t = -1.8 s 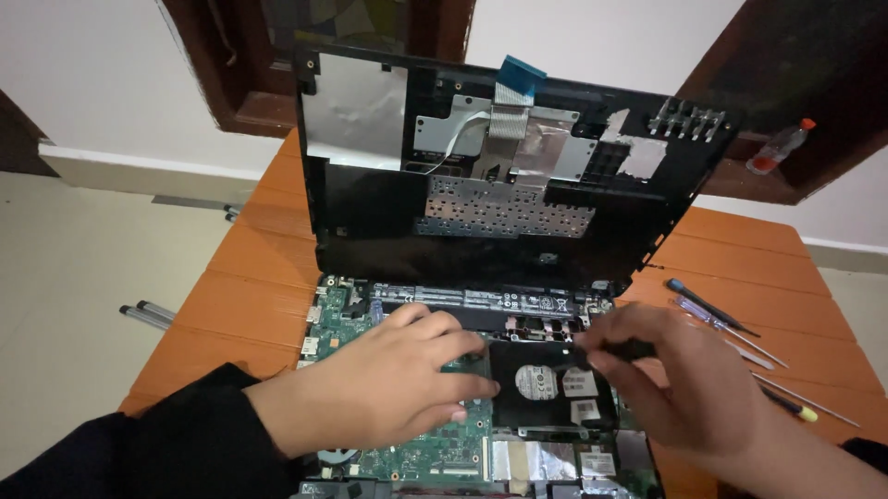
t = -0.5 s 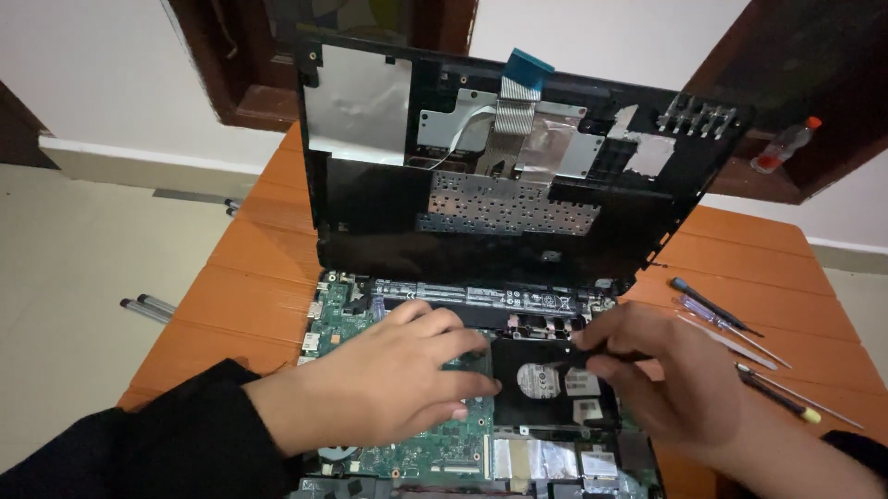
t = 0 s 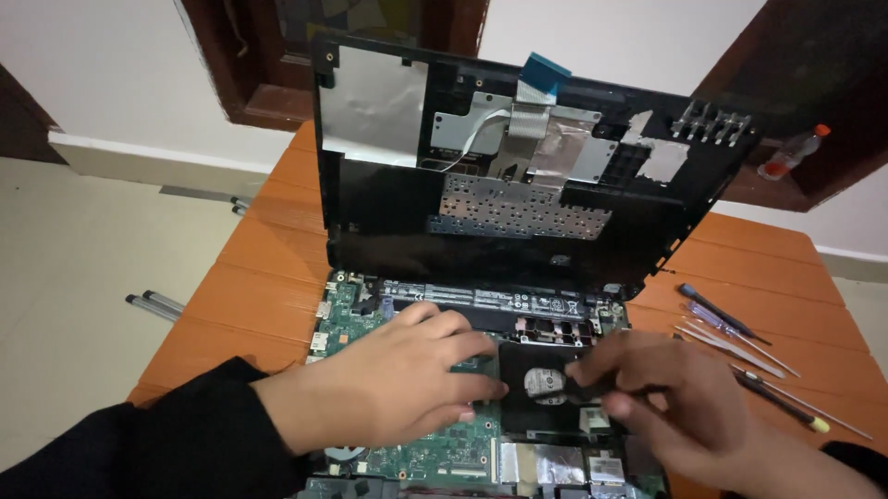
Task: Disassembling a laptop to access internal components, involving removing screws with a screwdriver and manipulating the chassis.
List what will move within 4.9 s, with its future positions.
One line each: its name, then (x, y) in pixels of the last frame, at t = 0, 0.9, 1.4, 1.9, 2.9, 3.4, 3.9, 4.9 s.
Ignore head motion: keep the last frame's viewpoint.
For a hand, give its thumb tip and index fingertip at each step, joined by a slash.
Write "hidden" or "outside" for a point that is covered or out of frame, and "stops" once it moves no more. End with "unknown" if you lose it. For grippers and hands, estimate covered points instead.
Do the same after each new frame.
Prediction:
black-handled screwdriver: (594, 390) (477, 437) (505, 467) (496, 469) (511, 457) hidden hidden (674, 390)
small purple-handled screwdriver: (387, 312) (387, 312) (387, 312) (387, 312) (387, 312) (387, 312) (395, 390) (490, 392)
left hand: (468, 414)/(499, 393) (429, 338)/(428, 328) (426, 340)/(434, 321) (425, 342)/(433, 323) (426, 345)/(434, 327) (425, 350)/(434, 330) (379, 375)/(429, 370) (494, 345)/(497, 352)
right hand: (619, 392)/(626, 381) outside outside outside outside outside/(530, 474) outside/(587, 458) (655, 403)/(687, 386)

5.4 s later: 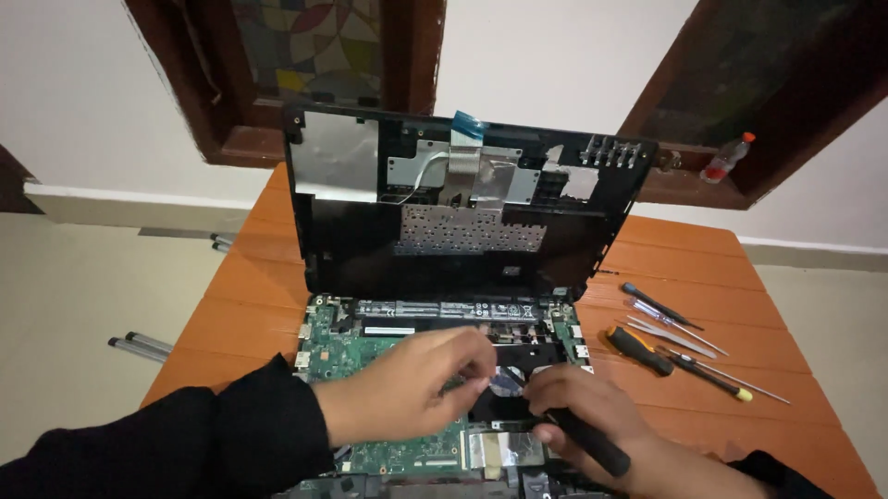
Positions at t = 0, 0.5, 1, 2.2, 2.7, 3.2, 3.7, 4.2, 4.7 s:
black-handled screwdriver: (572, 427) (566, 450) (589, 413) (594, 427) (580, 408) (593, 418) (584, 429) (581, 436) (589, 437)
small purple-handled screwdriver: (497, 384) (474, 385) (479, 367) (466, 428) (459, 433) (460, 431) (457, 462) (461, 463) (466, 463)
left hand: (480, 382)/(482, 380) (479, 418)/(477, 372) (484, 373)/(488, 362) (461, 422)/(481, 429) (460, 429)/(478, 436) (462, 427)/(481, 429) (464, 447)/(477, 448) (466, 451)/(478, 450) (469, 455)/(472, 456)
right hand: (541, 430)/(533, 411) (526, 445)/(521, 432) (555, 409)/(541, 400) (558, 430)/(543, 409) (550, 413)/(541, 399) (560, 417)/(545, 412) (556, 439)/(541, 420) (546, 437)/(540, 420) (550, 437)/(541, 428)

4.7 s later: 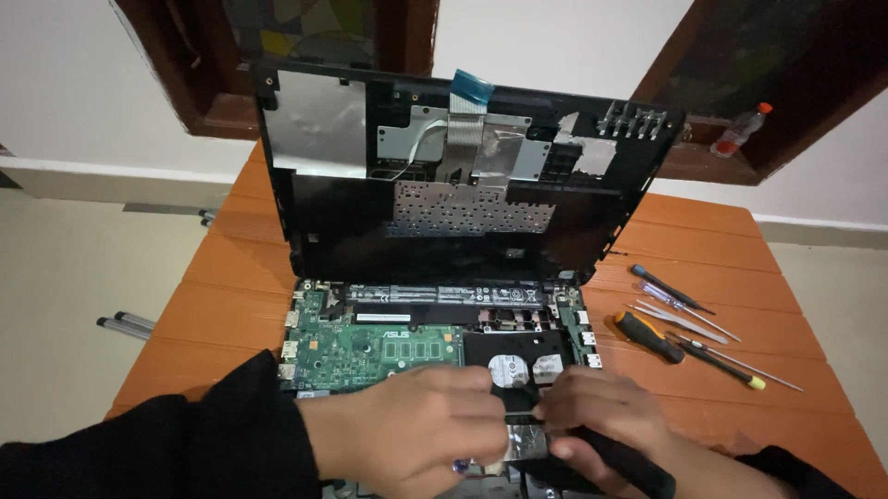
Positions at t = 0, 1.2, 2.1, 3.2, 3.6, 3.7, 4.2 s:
black-handled screwdriver: (599, 442) (601, 440) (596, 457) (547, 302) (550, 289) (541, 288) (531, 284)
small purple-handled screwdriver: (463, 463) (461, 464) (462, 443) (411, 396) (392, 350) (392, 347) (357, 317)
left hand: (467, 460)/(470, 461) (464, 453)/(473, 459) (466, 432)/(483, 436) (447, 400)/(440, 410) (423, 349)/(430, 368) (424, 345)/(427, 365) (336, 324)/(395, 327)
right hand: (557, 444)/(546, 429) (556, 437)/(546, 431) (545, 447)/(544, 431) (489, 295)/(506, 323) (493, 273)/(505, 314) (493, 272)/(505, 314) (496, 289)/(500, 300)

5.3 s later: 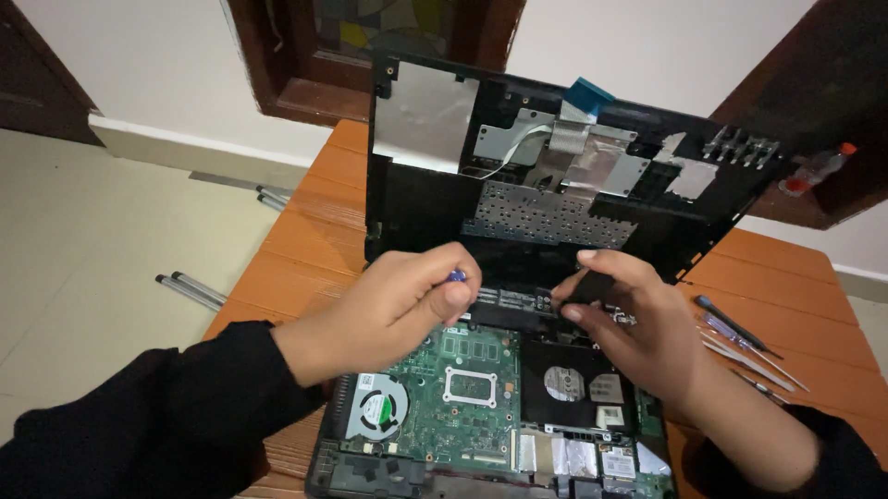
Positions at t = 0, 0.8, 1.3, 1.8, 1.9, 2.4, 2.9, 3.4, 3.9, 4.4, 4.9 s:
black-handled screwdriver: (584, 295) (591, 311) (592, 308) (587, 311) (588, 311) (587, 314) (586, 315) (586, 317) (586, 318) (587, 318) (578, 299)
small purple-handled screwdriver: (457, 280) (453, 312) (457, 321) (461, 331) (465, 346) (463, 347) (462, 352) (462, 351) (463, 352) (467, 330) (488, 339)
left hand: (469, 280)/(471, 307) (479, 333)/(480, 306) (475, 324)/(487, 303) (469, 318)/(491, 308) (475, 331)/(497, 321) (478, 331)/(497, 324) (474, 333)/(498, 334) (475, 332)/(496, 334) (475, 334)/(497, 336) (491, 347)/(496, 330) (482, 334)/(523, 329)
right hand: (569, 309)/(581, 250) (612, 317)/(610, 288) (594, 319)/(595, 293) (620, 311)/(604, 285) (619, 311)/(606, 284) (617, 316)/(598, 288) (613, 317)/(598, 291) (614, 320)/(598, 294) (613, 322)/(600, 299) (603, 328)/(604, 297) (606, 290)/(592, 257)

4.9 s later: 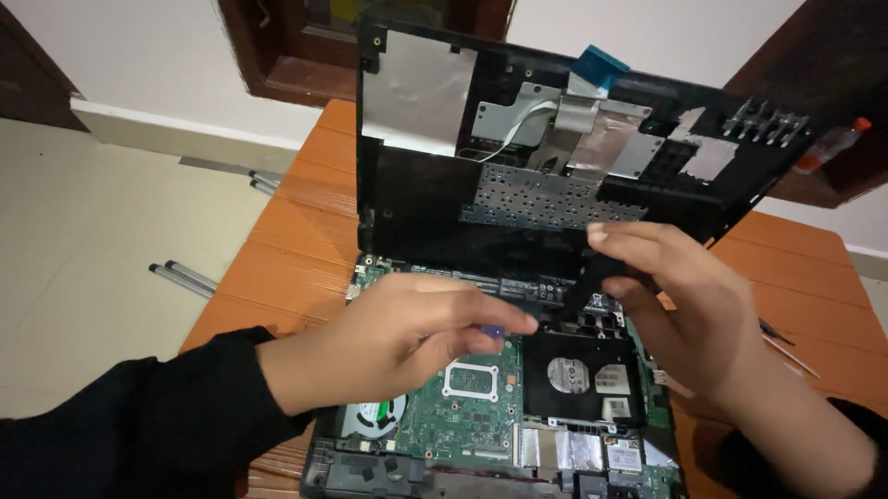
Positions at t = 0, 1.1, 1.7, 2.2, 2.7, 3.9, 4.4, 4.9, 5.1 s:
small purple-handled screwdriver: (487, 334) (480, 342) hidden hidden hidden (449, 324) hidden hidden hidden
left hand: (480, 329)/(524, 324) (458, 318)/(490, 335) (460, 311)/(500, 328) (476, 323)/(517, 330) (436, 301)/(491, 317) (442, 294)/(488, 312) (443, 298)/(491, 312) (432, 365)/(477, 359) (398, 379)/(448, 372)
right hand: (613, 279)/(598, 244) (588, 302)/(582, 258) (572, 320)/(571, 263) stops

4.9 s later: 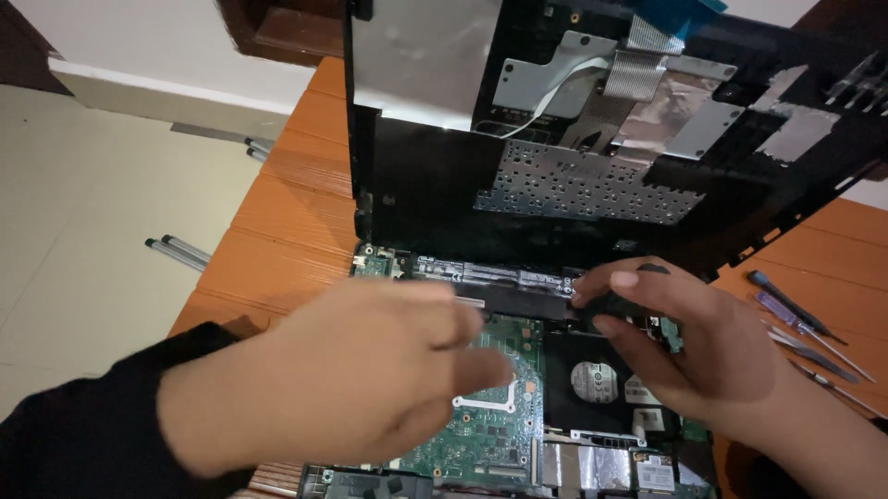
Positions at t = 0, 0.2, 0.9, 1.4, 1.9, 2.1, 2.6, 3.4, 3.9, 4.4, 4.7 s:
black-handled screwdriver: (609, 304) (608, 305) (606, 305) (604, 303) (604, 307) (603, 308) (647, 318) (670, 313) (661, 319) stops
small purple-handled screwdriver: hidden hidden hidden hidden (459, 312) (435, 304) (437, 315) (437, 314) (459, 335) (494, 333) (491, 346)
left hand: (443, 381)/(496, 375) (403, 385)/(459, 375) (405, 405)/(445, 381) (408, 388)/(450, 386) (439, 321)/(464, 328) (452, 330)/(459, 295) (454, 355)/(453, 364) (452, 365)/(454, 358) (453, 361)/(462, 363) (465, 359)/(465, 363) (464, 363)/(469, 364)
right hand: (609, 329)/(616, 265) (607, 331)/(620, 266) (606, 327)/(611, 265) (606, 327)/(617, 266) (605, 333)/(611, 272) (603, 332)/(611, 275) (619, 328)/(710, 293) (617, 312)/(590, 305) (612, 323)/(583, 308) (609, 325)/(584, 315) (645, 315)/(587, 314)

